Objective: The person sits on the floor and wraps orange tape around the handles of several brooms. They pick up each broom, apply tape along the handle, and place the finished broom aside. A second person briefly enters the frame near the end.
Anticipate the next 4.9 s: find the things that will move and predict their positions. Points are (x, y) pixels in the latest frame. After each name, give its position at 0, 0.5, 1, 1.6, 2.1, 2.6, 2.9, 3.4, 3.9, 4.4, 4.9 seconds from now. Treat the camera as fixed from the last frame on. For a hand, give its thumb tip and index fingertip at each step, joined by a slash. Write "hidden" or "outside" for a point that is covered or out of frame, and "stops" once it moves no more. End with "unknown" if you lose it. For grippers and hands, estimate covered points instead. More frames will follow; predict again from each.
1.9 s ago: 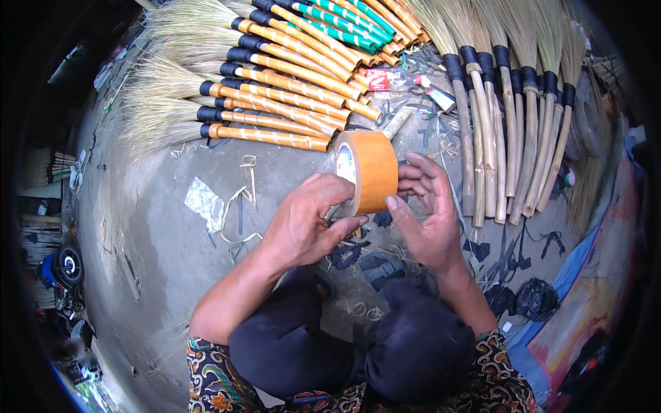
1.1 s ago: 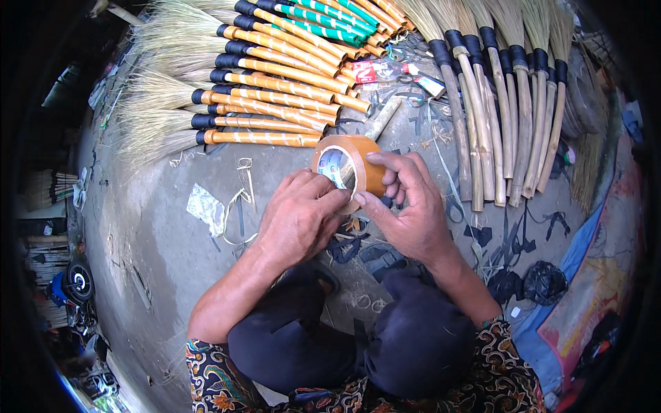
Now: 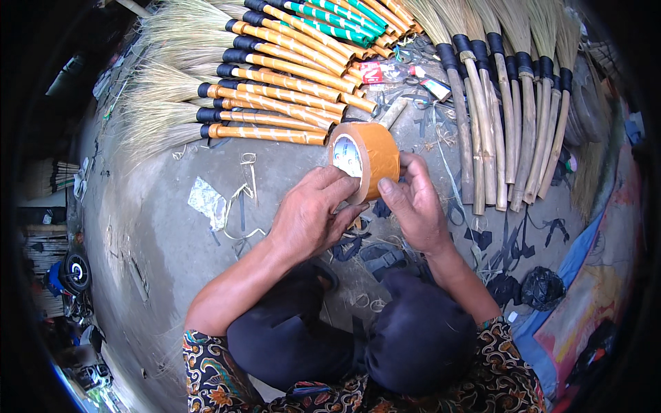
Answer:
orange tape roll: (364, 162) (364, 164) (366, 162) (371, 162) (363, 174) (374, 213) (370, 219) stops
straw broom with bamboo handle: (393, 114) (393, 114) (393, 114) (393, 114) (393, 114) (393, 114) (302, 232) (299, 230) (302, 232) stops
left hand: (356, 213)/(356, 188) (327, 178)/(326, 159) (325, 177)/(320, 169) (341, 182)/(329, 166) (333, 183)/(324, 180) (318, 199)/(315, 204) (318, 207)/(315, 212) (330, 227)/(322, 199) (334, 231)/(329, 216) (329, 228)/(307, 209) (339, 237)/(330, 227)
right hand: (381, 177)/(385, 157) (359, 203)/(362, 184) (359, 204)/(367, 183) (362, 196)/(370, 178) (359, 198)/(372, 180) (362, 216)/(380, 215) (360, 222)/(377, 222) (359, 224)/(375, 224) (356, 222)/(374, 223) (348, 219)/(365, 219) (353, 222)/(372, 218)

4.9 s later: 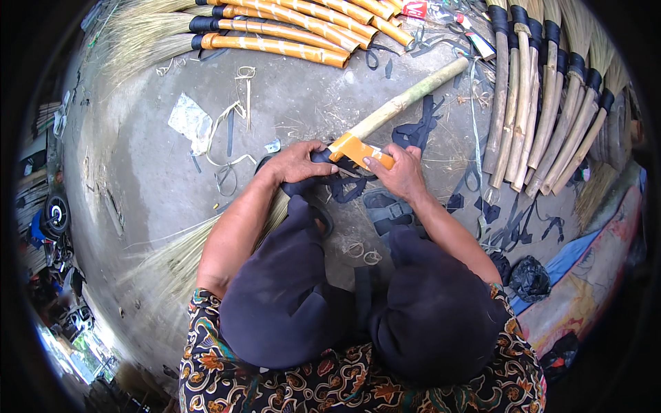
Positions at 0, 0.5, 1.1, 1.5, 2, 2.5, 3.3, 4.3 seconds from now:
orange tape roll: (381, 160) (381, 164) (389, 164) (388, 161) (387, 156) (386, 157) (411, 171) (414, 172)
straw broom with bamboo handle: (314, 168) (311, 171) (312, 173) (314, 172) (321, 179) (320, 177) (329, 184) (331, 194)
left hand: (345, 177)/(335, 162) (341, 164)/(325, 150) (348, 172)/(338, 161) (356, 172)/(341, 165) (340, 159)/(332, 142) (348, 161)/(331, 145) (377, 154)/(365, 144) (380, 158)/(363, 153)
right hand: (364, 162)/(385, 161) (366, 167)/(387, 167) (376, 166)/(395, 168) (375, 162)/(394, 164) (375, 154)/(394, 160) (371, 155)/(388, 158) (398, 164)/(413, 167) (406, 168)/(421, 174)

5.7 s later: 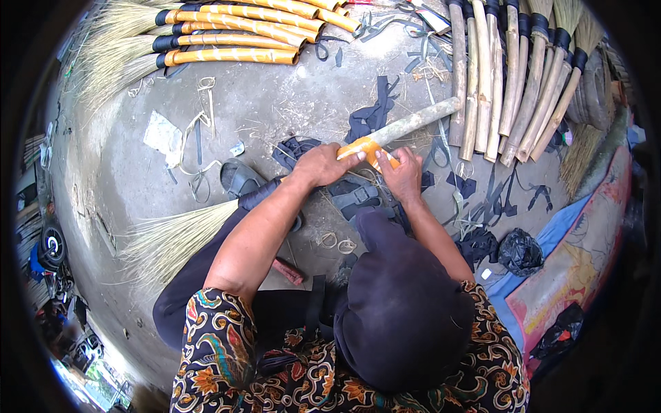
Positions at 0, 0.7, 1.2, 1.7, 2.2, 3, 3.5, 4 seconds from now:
orange tape roll: (386, 161) (392, 163) (398, 170) (401, 169) (401, 169) (408, 170) (413, 165) (414, 166)
straw broom with bamboo handle: (271, 190) (266, 194) (264, 195) (275, 199) (268, 196) (263, 196) (265, 203) (259, 202)
left hand: (353, 149)/(337, 157) (355, 154)/(336, 153) (358, 157)/(342, 151) (366, 162)/(354, 164) (365, 155)/(347, 152) (371, 161)/(352, 149) (372, 159)/(356, 176) (371, 159)/(345, 153)
right hand: (378, 157)/(393, 161) (385, 159)/(399, 164) (388, 162)/(401, 167) (393, 164)/(407, 170) (393, 165)/(407, 170) (400, 164)/(411, 171) (403, 159)/(414, 164) (407, 160)/(419, 167)

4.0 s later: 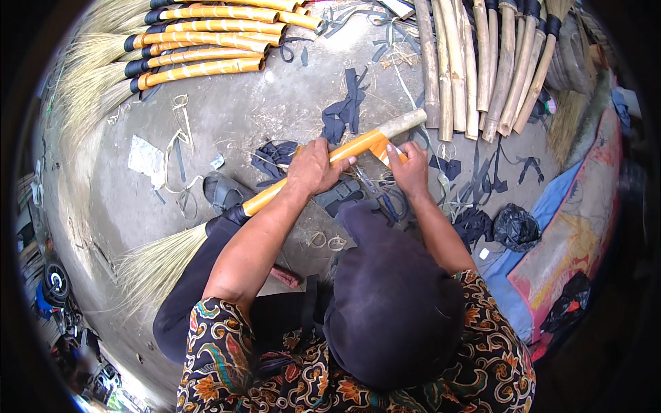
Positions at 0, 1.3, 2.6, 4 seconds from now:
orange tape roll: (393, 155) (406, 160) (410, 161) (408, 156)
straw broom with bamboo handle: (243, 211) (235, 217) (227, 216) (230, 220)
left hand: (348, 154)/(322, 151) (350, 156)/(336, 176) (352, 152)/(328, 170) (360, 160)/(337, 151)
right hand: (386, 149)/(399, 155) (399, 155)/(410, 159) (401, 154)/(412, 158) (403, 145)/(414, 165)

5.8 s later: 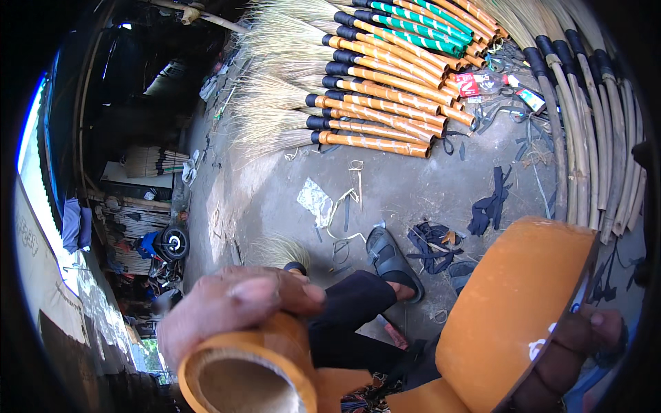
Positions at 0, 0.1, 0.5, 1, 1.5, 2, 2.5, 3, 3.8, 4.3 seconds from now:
orange tape roll: (516, 315) (514, 313) (534, 243) (535, 262) (535, 280) stops
straw broom with bamboo handle: (293, 275) (246, 320) (363, 209) (338, 235) (349, 235) (320, 159) (314, 147) (318, 89) (322, 100) (322, 100)
straw broom with bamboo handle: (554, 62) (554, 62) (554, 62) (554, 62) (554, 62) (554, 62) (554, 62) (554, 62) (552, 62) (530, 44)
left hand: outside/(282, 363) outside/(257, 291) (486, 168)/(441, 112) (497, 226)/(510, 149) (415, 254)/(414, 236) (408, 220)/(405, 195) (383, 217)/(380, 200) (367, 290)/(369, 265) (365, 279)/(364, 256) (353, 232)/(348, 188)
right hand: (495, 383)/(514, 367) (504, 362)/(519, 353) (515, 252)/(529, 254) (522, 243)/(544, 196) (561, 202)/(553, 209) (481, 262)/(491, 253) (471, 241)/(479, 230) (428, 114)/(437, 92) (575, 205)/(587, 202) (570, 237)/(579, 234)

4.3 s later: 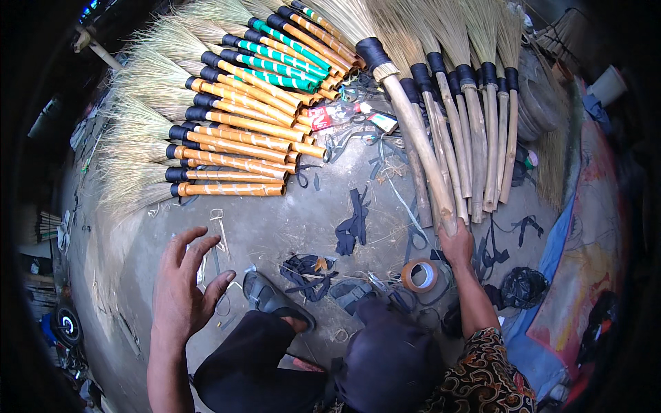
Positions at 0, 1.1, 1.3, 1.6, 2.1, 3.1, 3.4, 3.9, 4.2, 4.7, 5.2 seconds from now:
orange tape roll: (419, 276) (421, 272) (418, 269) (441, 241) (386, 252) (288, 262) (290, 263) (306, 272) (318, 286) stops
straw broom with bamboo handle: (386, 74) (291, 256) (284, 252) (284, 256) (279, 262) (272, 271) (272, 271) (272, 271) (272, 271) (272, 271) (263, 277)
left hand: (230, 283)/(215, 241) (290, 285)/(276, 265) (288, 283)/(267, 258) (281, 289)/(267, 263) (277, 290)/(263, 273) (253, 262)/(260, 239) (259, 262)/(261, 252) (243, 237)/(238, 235) (261, 229)/(256, 230) (277, 248)/(275, 248) (276, 272)/(268, 256)
right hand: (441, 229)/(450, 224) (420, 293)/(421, 282) (420, 288)/(421, 280) (442, 262)/(443, 251) (405, 297)/(401, 256) (317, 295)/(303, 281) (319, 296)/(304, 283) (303, 293)/(304, 275) (303, 282)/(322, 287) stops

